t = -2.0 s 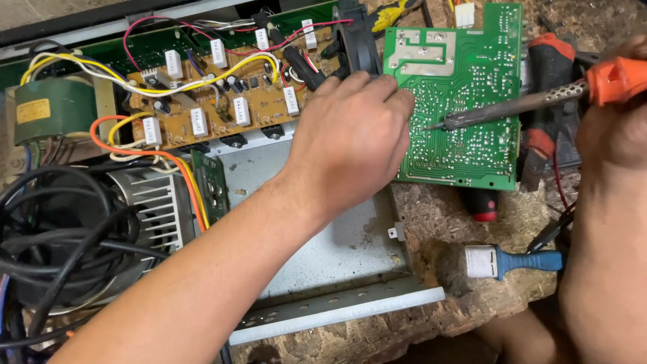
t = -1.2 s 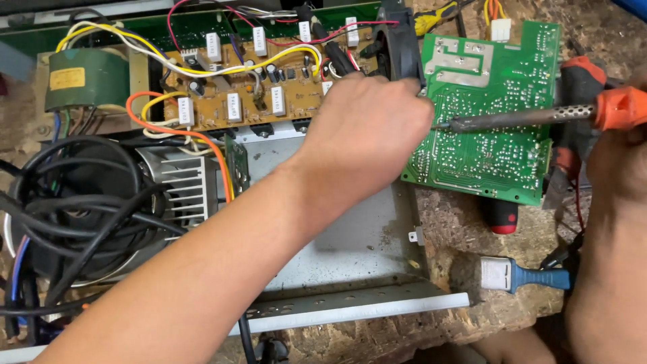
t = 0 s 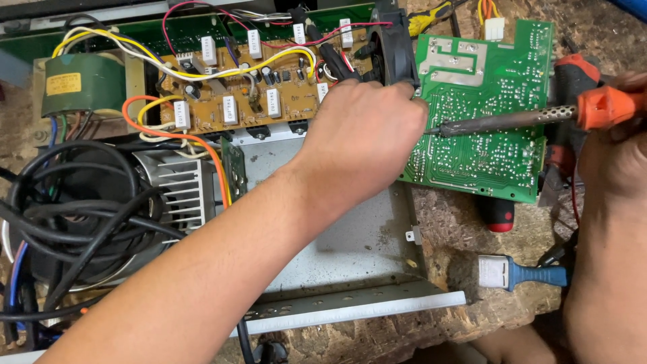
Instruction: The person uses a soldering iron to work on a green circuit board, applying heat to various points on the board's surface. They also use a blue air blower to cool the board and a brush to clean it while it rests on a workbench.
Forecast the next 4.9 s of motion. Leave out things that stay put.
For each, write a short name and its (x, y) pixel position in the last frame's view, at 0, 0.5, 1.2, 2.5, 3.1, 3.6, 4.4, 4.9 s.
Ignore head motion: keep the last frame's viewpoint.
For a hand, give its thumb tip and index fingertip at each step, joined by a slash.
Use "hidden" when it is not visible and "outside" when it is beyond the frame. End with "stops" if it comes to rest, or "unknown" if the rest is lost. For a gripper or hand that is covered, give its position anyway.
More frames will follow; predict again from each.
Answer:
left hand: (389, 124)/(396, 139) (390, 124)/(397, 137) (393, 124)/(399, 136) (388, 127)/(399, 136) (392, 123)/(399, 130) (394, 125)/(397, 134) (391, 121)/(399, 130) (414, 110)/(414, 114)
right hand: outside/(622, 90) outside/(623, 93) outside/(621, 94) outside/(625, 102) outside/(625, 100) outside/(634, 100) outside/(623, 100) outside/(642, 90)

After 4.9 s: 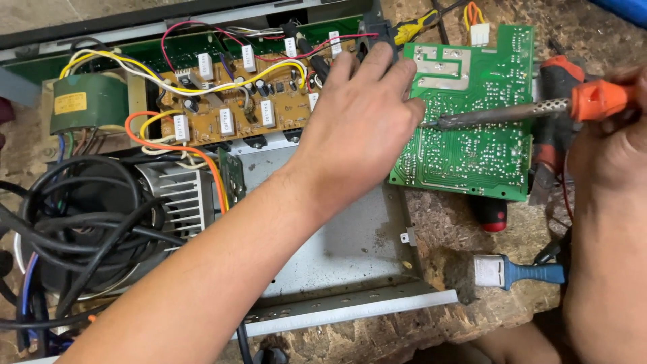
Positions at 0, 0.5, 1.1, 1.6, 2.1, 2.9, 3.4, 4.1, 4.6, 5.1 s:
orange-handled soldering iron: (592, 101) (586, 106) (616, 72) hidden hidden (610, 130) (598, 124) stops
left hand: (400, 116)/(401, 119) (399, 121)/(395, 127) (384, 95)/(388, 106) (390, 121)/(386, 131) (382, 104)/(407, 90) (344, 74)/(345, 18) (340, 71)/(346, 17) stops
right hand: (643, 81)/(626, 88) outside/(619, 96) (638, 94)/(633, 84) unknown

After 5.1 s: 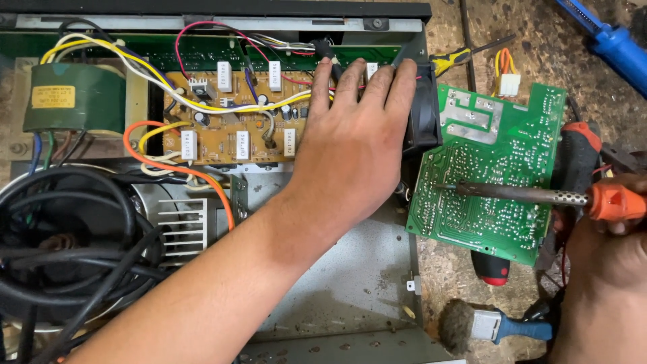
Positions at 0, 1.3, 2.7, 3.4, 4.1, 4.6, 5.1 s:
orange-handled soldering iron: (610, 201) (610, 201) outside outside outside outside outside
blue desoldering pump with yellow cap: (614, 44) (614, 44) (614, 44) (614, 44) (620, 212) outside outside
left hand: (389, 117)/(407, 62) (388, 114)/(411, 62) (413, 126)/(428, 61) (433, 143)/(453, 65) unknown
right hand: outside/(636, 192) outside/(631, 186) outside outside outside outside unknown

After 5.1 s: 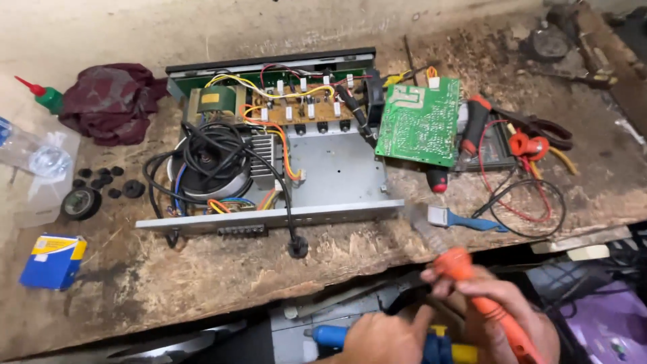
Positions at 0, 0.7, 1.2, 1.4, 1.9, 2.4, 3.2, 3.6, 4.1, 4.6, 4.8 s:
orange-handled soldering iron: (455, 265) (451, 166) (434, 172) (436, 173) (433, 172) (432, 173) (432, 173) (431, 173) (436, 171) (475, 137) (532, 136)
blue desoldering pump with yellow cap: (389, 342) (321, 40) (357, 79) (365, 85) (363, 84) (362, 81) (360, 79) (355, 81) (347, 77) (402, 101) (467, 100)
left hand: (433, 340)/(434, 308) (352, 19)/(343, 25) (321, 51)/(338, 61) (327, 54)/(343, 64) (336, 54)/(350, 64) (340, 52)/(349, 61) (339, 52)/(350, 57) (336, 54)/(344, 61) (323, 48)/(335, 54) (401, 70)/(435, 72) (465, 76)/(451, 68)
right hand: (485, 321)/(456, 291) (467, 185)/(463, 166) (452, 183)/(447, 171) (453, 185)/(450, 173) (451, 182)/(446, 172) (451, 184)/(445, 173) (450, 184)/(444, 173) (449, 184)/(443, 173) (456, 183)/(451, 171) (441, 174)/(467, 149) (495, 159)/(520, 142)

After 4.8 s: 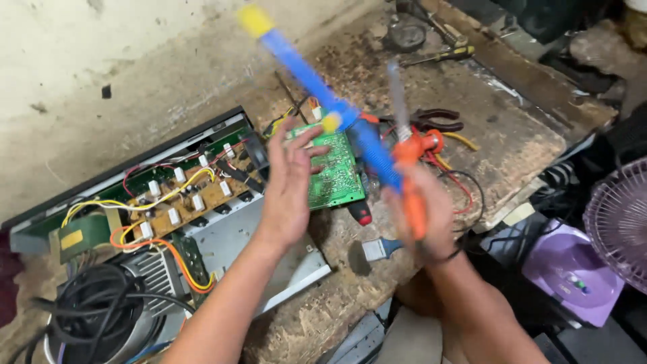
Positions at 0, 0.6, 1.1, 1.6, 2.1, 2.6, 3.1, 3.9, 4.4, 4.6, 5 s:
orange-handled soldering iron: (407, 154) (447, 115) (434, 156) (433, 156) (434, 172) (379, 179) (376, 210) (336, 223) (344, 224) (352, 223) (342, 223)
blue desoldering pump with yellow cap: (346, 119) (468, 94) (468, 94) (468, 94) (468, 94) (468, 94) hidden hidden hidden hidden hidden
orange spool of solder wire: (429, 143) (429, 143) (374, 177) (377, 172) (366, 169) (268, 162) hidden hidden hidden hidden hidden
left hand: (297, 144)/(296, 119) (298, 150)/(288, 123) (383, 172)/(388, 166) (382, 168)/(393, 160) (385, 194)/(360, 164) (280, 178)/(261, 158) (254, 191)/(257, 198) (244, 203)/(261, 200) (244, 202)/(260, 200) (244, 202)/(260, 199) (249, 200)/(263, 199)
right hand: (386, 188)/(399, 164) (418, 148)/(436, 119) (382, 221)/(426, 178) (406, 187)/(435, 172) (408, 196)/(434, 190) (383, 213)/(383, 192) (391, 202)/(366, 226) (350, 232)/(351, 214) (363, 242)/(354, 215) (370, 235)/(362, 219) (360, 236)/(356, 213)

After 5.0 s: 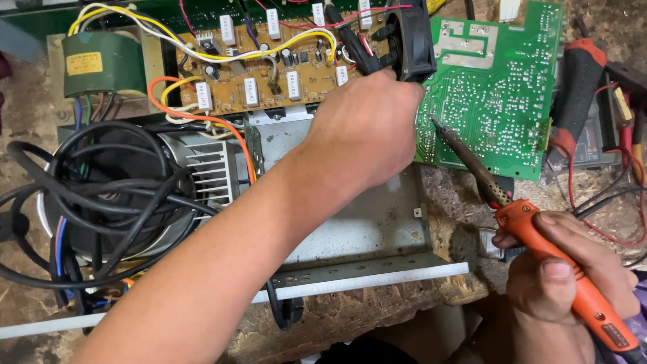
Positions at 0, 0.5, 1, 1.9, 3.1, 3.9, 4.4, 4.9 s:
left hand: (382, 118)/(396, 123) (380, 122)/(397, 126) (380, 120)/(396, 126) (376, 120)/(394, 125) (383, 121)/(404, 121) (381, 119)/(415, 95) (388, 115)/(412, 77) (387, 114)/(413, 76)
right hand: (559, 259)/(550, 213) (558, 257)/(548, 218) (559, 253)/(538, 229) (554, 258)/(538, 225) (553, 267)/(542, 220) (556, 269)/(551, 231) (555, 261)/(550, 224) (559, 268)/(553, 226)

